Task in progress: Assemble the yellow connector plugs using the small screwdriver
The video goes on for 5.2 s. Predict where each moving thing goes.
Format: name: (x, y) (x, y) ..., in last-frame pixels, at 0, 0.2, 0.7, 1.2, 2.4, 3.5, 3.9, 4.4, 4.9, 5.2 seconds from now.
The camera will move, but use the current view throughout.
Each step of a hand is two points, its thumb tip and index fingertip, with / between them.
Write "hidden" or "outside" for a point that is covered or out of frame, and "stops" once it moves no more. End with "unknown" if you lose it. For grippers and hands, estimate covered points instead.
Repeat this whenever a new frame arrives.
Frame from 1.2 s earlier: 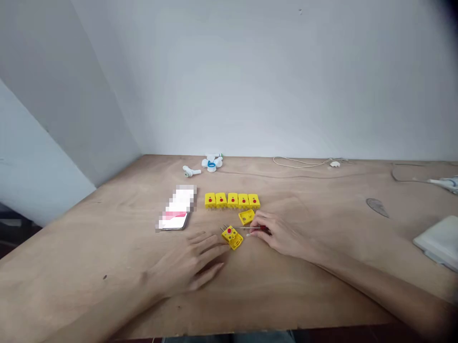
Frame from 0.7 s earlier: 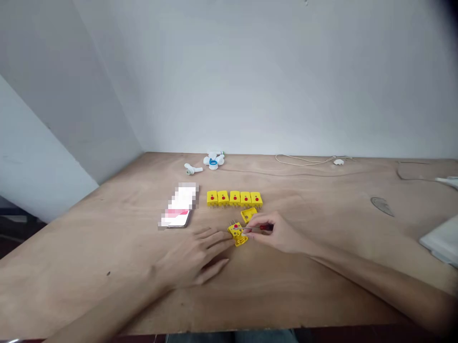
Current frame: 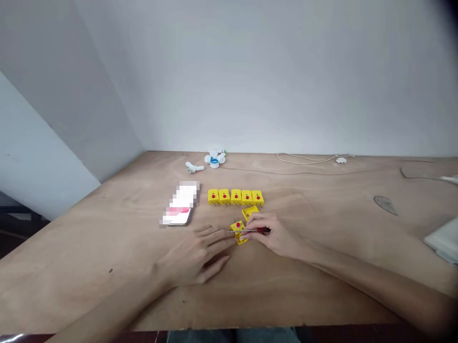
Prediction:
small screwdriver with purple and red handle: (260, 231) (260, 230) (261, 229) (263, 227) (275, 202) (262, 222) (261, 224) (258, 228) stops
right hand: (247, 234)/(242, 237) (245, 235)/(243, 238) (245, 236)/(242, 238) (247, 233)/(245, 236) (270, 198)/(266, 204) (255, 225)/(248, 226) (255, 227)/(252, 229) (247, 232)/(251, 237) (245, 231)/(251, 236) (242, 231)/(253, 236)

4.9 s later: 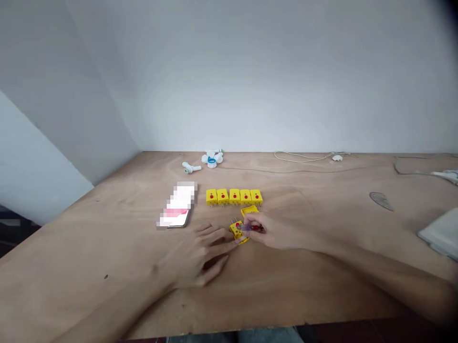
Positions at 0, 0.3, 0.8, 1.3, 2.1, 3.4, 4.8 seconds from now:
left hand: (226, 257)/(249, 245) (226, 257)/(247, 245) (223, 256)/(244, 246) (224, 259)/(245, 250) (226, 240)/(240, 221) (240, 242)/(242, 228) (242, 244)/(239, 229)

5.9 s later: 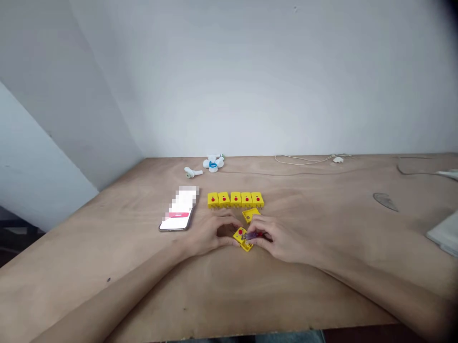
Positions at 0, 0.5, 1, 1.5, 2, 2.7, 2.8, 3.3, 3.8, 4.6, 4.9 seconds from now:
small screwdriver with purple and red handle: (256, 235) (258, 232) (276, 211) (267, 217) (268, 214) (267, 215) (270, 213) (270, 212) (271, 212) (284, 203) (276, 220)
right hand: (251, 240)/(251, 242) (253, 241)/(253, 240) (279, 205)/(269, 214) (267, 216)/(262, 220) (263, 214)/(265, 213) (262, 213)/(265, 212) (266, 213)/(263, 209) (263, 213)/(266, 216) (269, 209)/(267, 213) (274, 202)/(273, 212) (266, 233)/(266, 231)

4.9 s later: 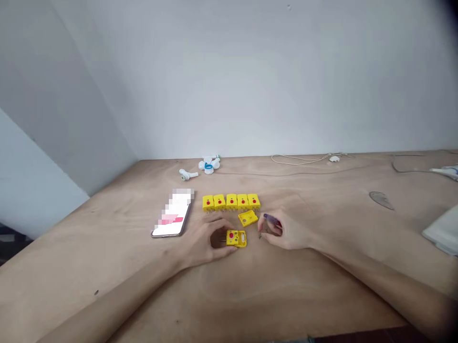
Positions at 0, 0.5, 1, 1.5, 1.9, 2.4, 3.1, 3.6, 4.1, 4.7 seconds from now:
small screwdriver with purple and red handle: (273, 222) (270, 227) (262, 230) (261, 231) (260, 230) (266, 229) (263, 233) (262, 234) (278, 218) (269, 219)
right hand: (263, 236)/(263, 234) (258, 235)/(261, 237) (251, 236)/(257, 242) (248, 237)/(258, 242) (247, 236)/(260, 242) (249, 235)/(252, 241) (252, 239)/(248, 240) (251, 238)/(250, 241) (276, 197)/(272, 217) (268, 211)/(263, 225)

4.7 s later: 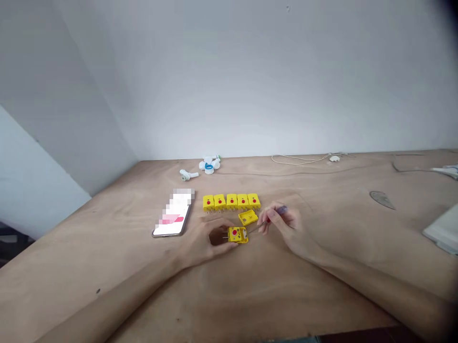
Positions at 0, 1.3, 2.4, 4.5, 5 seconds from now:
left hand: (237, 243)/(244, 228) (238, 239)/(240, 225) (240, 240)/(237, 227) (234, 242)/(234, 232) (235, 229)/(233, 228)
right hand: (268, 211)/(262, 224) (263, 216)/(258, 214) (259, 210)/(262, 214) (264, 220)/(265, 222) (256, 222)/(251, 220)

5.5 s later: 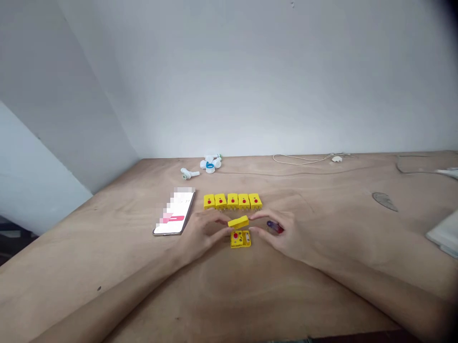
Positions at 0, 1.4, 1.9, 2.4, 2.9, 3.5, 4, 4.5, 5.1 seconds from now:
small screwdriver with purple and red handle: (276, 227) (265, 234) (270, 226) (279, 202) (276, 222) (276, 217) (276, 217) (256, 212) (253, 215)
yellow plug cover: (238, 222) (240, 239) (241, 230) stops
thin metal screw: hidden hidden hidden (267, 231) (264, 231) (263, 230) (262, 227) (248, 225) (246, 228)
left hand: (233, 227)/(232, 227) (237, 251)/(236, 237) (237, 240)/(237, 228) (236, 239)/(239, 227) (239, 239)/(240, 226) (239, 240)/(243, 223) (239, 240)/(243, 222) unknown
right hand: (254, 228)/(250, 221) (248, 248)/(247, 238) (253, 231)/(254, 228) (264, 209)/(267, 217) (266, 229)/(266, 232) (264, 225)/(263, 228) (263, 225)/(268, 229) (248, 226)/(250, 226) (241, 232)/(249, 230)

